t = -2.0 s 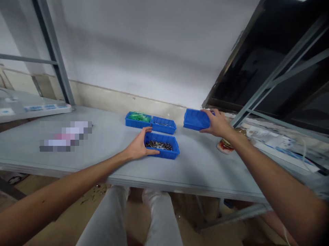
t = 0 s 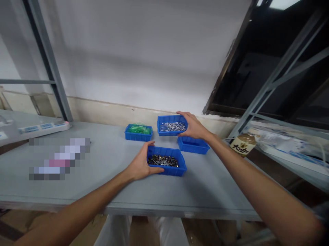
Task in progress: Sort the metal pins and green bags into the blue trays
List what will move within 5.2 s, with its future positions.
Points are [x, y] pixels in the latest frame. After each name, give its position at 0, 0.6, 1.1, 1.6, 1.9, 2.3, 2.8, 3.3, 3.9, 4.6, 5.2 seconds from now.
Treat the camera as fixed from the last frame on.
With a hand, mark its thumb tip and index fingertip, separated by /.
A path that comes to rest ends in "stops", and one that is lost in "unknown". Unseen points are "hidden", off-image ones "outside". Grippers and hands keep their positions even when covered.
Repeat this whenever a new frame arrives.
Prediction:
blue plastic tray: [172, 125] [175, 141] [170, 137] [164, 131] [164, 135] [163, 135] [166, 136] stops
blue plastic tray: [166, 161] [164, 161] [165, 161] [166, 161] [166, 160] [166, 160] [166, 160] [166, 160] [166, 160] [164, 162] [156, 160]
bunch of silver metal pins: [172, 127] [174, 142] [164, 159] [164, 159] [164, 159] [164, 159] [164, 159] [164, 159] [164, 159] hidden hidden
left hand: [163, 169]/[154, 142] [161, 165]/[150, 139] [162, 166]/[151, 140] [162, 170]/[154, 142] [163, 170]/[155, 141] [163, 170]/[155, 142] [163, 169]/[155, 143] [163, 169]/[155, 144] [163, 168]/[156, 143] [162, 176]/[163, 148] [162, 158]/[158, 150]
right hand: [178, 134]/[176, 113] [189, 138]/[171, 130] [187, 140]/[165, 137] [171, 137]/[166, 119] [172, 141]/[167, 124] [170, 143]/[166, 126] [180, 132]/[180, 128] [180, 132]/[179, 130] [180, 130]/[179, 126] [159, 175]/[160, 147] [153, 164]/[156, 146]

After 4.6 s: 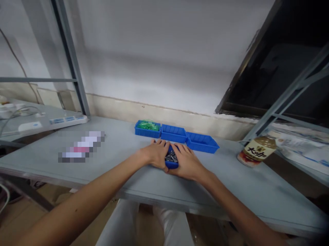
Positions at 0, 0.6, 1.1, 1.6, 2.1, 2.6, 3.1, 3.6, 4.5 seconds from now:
blue plastic tray: [171, 159] [164, 156] [165, 158] [164, 151] [162, 163] [162, 149] [161, 163] [163, 149] [163, 167]
pile of mixed metal pins: [171, 156] [166, 154] [165, 156] [164, 148] [163, 160] [162, 147] [162, 161] [163, 147] [166, 163]
left hand: [169, 171]/[171, 145] [170, 154]/[166, 146] [167, 145]/[165, 144] [164, 145]/[161, 146] [160, 142]/[158, 146] [159, 143]/[157, 145] [161, 146]/[158, 147] [162, 144]/[159, 143] [163, 149]/[160, 149]
right hand: [166, 170]/[168, 143] [161, 159]/[164, 142] [166, 146]/[164, 142] [167, 146]/[166, 142] [165, 148]/[164, 141] [168, 148]/[166, 141] [165, 151]/[164, 143] [166, 148]/[165, 141] [165, 154]/[165, 146]

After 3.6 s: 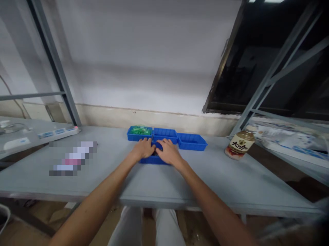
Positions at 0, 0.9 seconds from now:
blue plastic tray: [155, 154] [156, 171]
pile of mixed metal pins: [155, 152] [159, 167]

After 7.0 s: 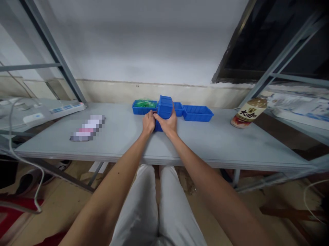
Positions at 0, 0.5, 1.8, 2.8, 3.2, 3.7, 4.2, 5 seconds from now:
blue plastic tray: [164, 112] [164, 112] [165, 111] [164, 110] [164, 110] [165, 110] [168, 108] [170, 106]
left hand: [150, 111]/[158, 114] [150, 111]/[158, 116] [151, 110]/[156, 118] [151, 111]/[156, 119] [155, 115]/[158, 120] [156, 116]/[158, 119] [159, 120]/[159, 119] [158, 120]/[157, 120]
right hand: [154, 115]/[169, 102] [154, 115]/[170, 100] [156, 114]/[173, 99] [155, 114]/[173, 99] [155, 115]/[173, 99] [158, 114]/[176, 99] [160, 114]/[179, 98] [162, 114]/[181, 97]

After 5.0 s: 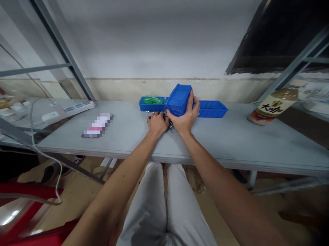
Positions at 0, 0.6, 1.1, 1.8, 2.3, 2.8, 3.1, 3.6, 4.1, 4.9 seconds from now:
blue plastic tray: [179, 100] [197, 98] [203, 101] [205, 105] [203, 105] [202, 104] [203, 105] [201, 105] [197, 98] [182, 85]
left hand: [166, 116]/[165, 117] [164, 116]/[161, 114] [168, 117]/[164, 112] [171, 116]/[160, 110] [179, 128]/[178, 116] [181, 125]/[177, 115] [182, 125]/[176, 115] [183, 128]/[173, 113] [181, 128]/[172, 113] [182, 129]/[175, 116]
right hand: [170, 109]/[191, 90] [182, 102]/[214, 90] [193, 100]/[220, 97] [201, 103]/[217, 100] [199, 102]/[213, 100] [193, 104]/[210, 99] [200, 102]/[212, 100] [203, 102]/[210, 99] [184, 107]/[203, 91] [175, 100]/[187, 72]

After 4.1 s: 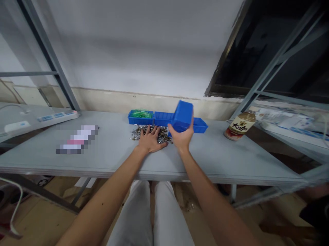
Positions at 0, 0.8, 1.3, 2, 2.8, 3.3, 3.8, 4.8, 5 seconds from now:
blue plastic tray: [182, 116] [167, 104] [176, 106] [169, 111] [116, 95] [117, 117] [113, 118] stops
left hand: [168, 143]/[160, 127] [169, 143]/[163, 130] [171, 142]/[164, 126] [166, 128]/[152, 110] [116, 108]/[108, 82] [116, 123]/[122, 111] [120, 125]/[123, 112] stops
right hand: [170, 123]/[186, 110] [163, 117]/[173, 93] [170, 116]/[181, 95] [171, 110]/[170, 110] [158, 120]/[167, 102] [159, 121]/[166, 104] [152, 116]/[157, 106] [148, 113]/[147, 113] [148, 112]/[147, 112]

